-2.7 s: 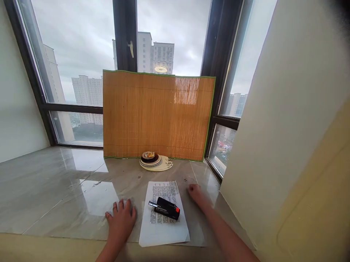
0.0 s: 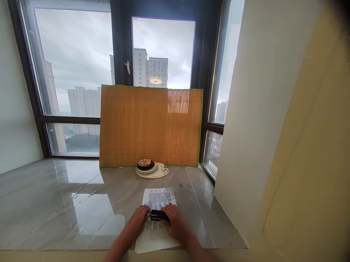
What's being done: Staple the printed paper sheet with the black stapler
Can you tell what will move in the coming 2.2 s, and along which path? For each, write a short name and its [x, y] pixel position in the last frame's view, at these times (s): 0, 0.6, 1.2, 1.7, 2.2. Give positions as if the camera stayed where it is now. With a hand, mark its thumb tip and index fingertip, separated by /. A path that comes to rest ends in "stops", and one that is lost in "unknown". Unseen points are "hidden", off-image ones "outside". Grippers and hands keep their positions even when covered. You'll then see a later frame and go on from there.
right hand: [164, 221]/[160, 213] [163, 222]/[161, 214] [168, 218]/[167, 206] [165, 223]/[164, 212] [165, 223]/[164, 213]

